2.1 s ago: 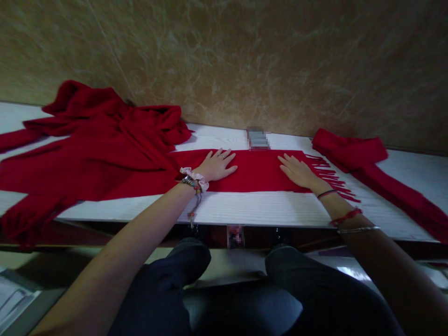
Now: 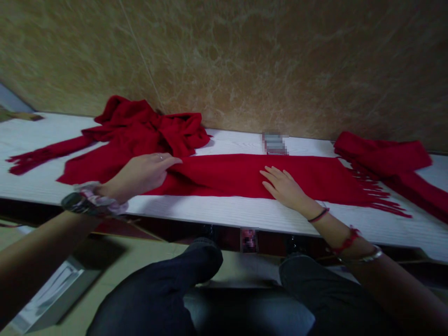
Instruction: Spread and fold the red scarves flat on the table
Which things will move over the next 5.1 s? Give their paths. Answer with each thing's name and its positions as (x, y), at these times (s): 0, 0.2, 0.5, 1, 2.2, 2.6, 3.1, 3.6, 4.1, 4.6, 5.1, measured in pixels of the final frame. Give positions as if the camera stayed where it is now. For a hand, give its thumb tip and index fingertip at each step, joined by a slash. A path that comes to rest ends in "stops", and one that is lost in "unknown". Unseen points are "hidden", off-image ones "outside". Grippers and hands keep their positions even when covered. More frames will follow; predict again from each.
red fringed scarf: (225, 175) (225, 176) (226, 176) (227, 175) (226, 168) (227, 166) (229, 165) (229, 168) stops
left hand: (166, 171)/(184, 167) (167, 183)/(189, 175) (201, 187)/(219, 178) unknown
right hand: (264, 183)/(260, 173) (264, 183)/(260, 173) (257, 195)/(247, 190) (256, 196)/(246, 191) (256, 185)/(249, 182) (254, 188)/(247, 179) (254, 183)/(250, 184) (255, 188)/(253, 190) (253, 190)/(251, 191) (253, 195)/(246, 197) (251, 192)/(243, 193)

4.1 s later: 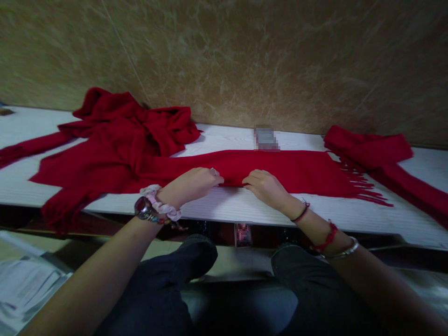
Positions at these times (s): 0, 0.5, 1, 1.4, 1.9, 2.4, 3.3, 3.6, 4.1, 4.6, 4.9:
left hand: (211, 182)/(220, 186) (216, 187)/(227, 185) (215, 185)/(222, 185) (213, 183)/(217, 186) (219, 186)/(221, 186) (221, 190)/(223, 187) (215, 172)/(217, 164) (221, 175)/(225, 171) (220, 174)/(226, 166) stops
right hand: (245, 185)/(242, 187) (244, 190)/(238, 192) (242, 187)/(234, 189) (238, 188)/(233, 186) (240, 186)/(234, 186) (235, 190)/(230, 192) stops

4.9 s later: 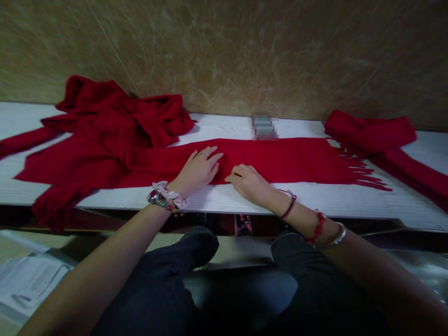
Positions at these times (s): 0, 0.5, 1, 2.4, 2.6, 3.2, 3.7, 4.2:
left hand: (218, 166)/(223, 156) (221, 176)/(228, 164) (221, 177)/(223, 159) (234, 170)/(236, 153) (239, 174)/(238, 159) (238, 174)/(235, 157) (224, 171)/(212, 153) (210, 173)/(214, 160)
right hand: (232, 181)/(227, 185) (233, 182)/(231, 179) (235, 178)/(232, 164) (250, 170)/(245, 157) (258, 172)/(252, 159) (259, 166)/(257, 152) (244, 170)/(241, 155) (229, 177)/(224, 164)

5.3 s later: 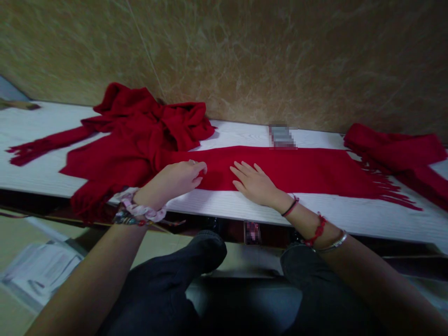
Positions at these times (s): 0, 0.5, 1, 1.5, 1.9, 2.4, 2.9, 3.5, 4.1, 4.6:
left hand: (200, 177)/(202, 174) (200, 185)/(209, 179) (202, 178)/(207, 177) (198, 177)/(203, 179) (211, 180)/(214, 176) (204, 177)/(211, 179) (213, 179)/(215, 179) (216, 178)/(219, 178) (213, 184)/(217, 184) (211, 184)/(217, 185)
right hand: (234, 183)/(230, 169) (234, 182)/(231, 170) (235, 184)/(228, 178) (235, 181)/(233, 184) (235, 179)/(233, 181) (232, 181)/(231, 183) (232, 179)/(231, 181) (231, 181)/(232, 182) (234, 187)/(231, 190) (235, 187)/(228, 190)

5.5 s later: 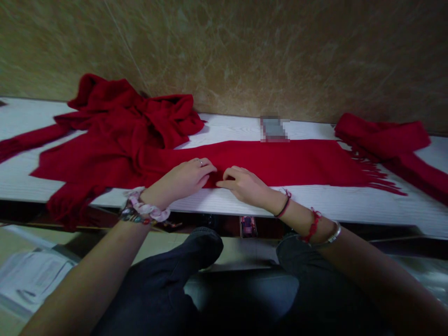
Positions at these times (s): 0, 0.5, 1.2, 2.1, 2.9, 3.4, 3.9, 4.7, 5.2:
left hand: (207, 174)/(212, 171) (204, 168)/(211, 165) (207, 154)/(211, 150) (208, 150)/(209, 152) (206, 151)/(206, 155) (203, 140)/(207, 143) (205, 148)/(203, 148) (206, 144)/(211, 144) (217, 157)/(220, 149)

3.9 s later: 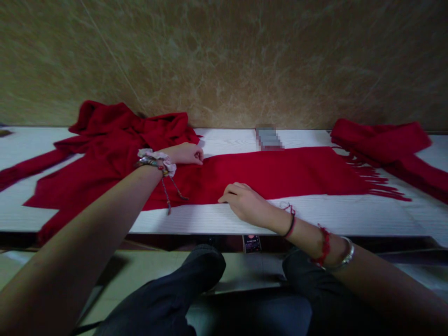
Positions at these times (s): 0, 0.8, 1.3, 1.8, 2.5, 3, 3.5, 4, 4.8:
left hand: (201, 163)/(200, 163) (203, 159)/(208, 158) (213, 172)/(216, 163) (211, 178)/(215, 167) (198, 188)/(204, 183) (225, 181)/(229, 169) (241, 173)/(239, 160) (241, 174)/(239, 161) (243, 170)/(236, 157)
right hand: (229, 202)/(217, 205) (229, 202)/(218, 206) (228, 199)/(220, 198) (227, 208)/(217, 197) (227, 204)/(218, 187) (261, 192)/(249, 179) (260, 188)/(251, 175) (315, 165)/(308, 152) (312, 148)/(312, 137)

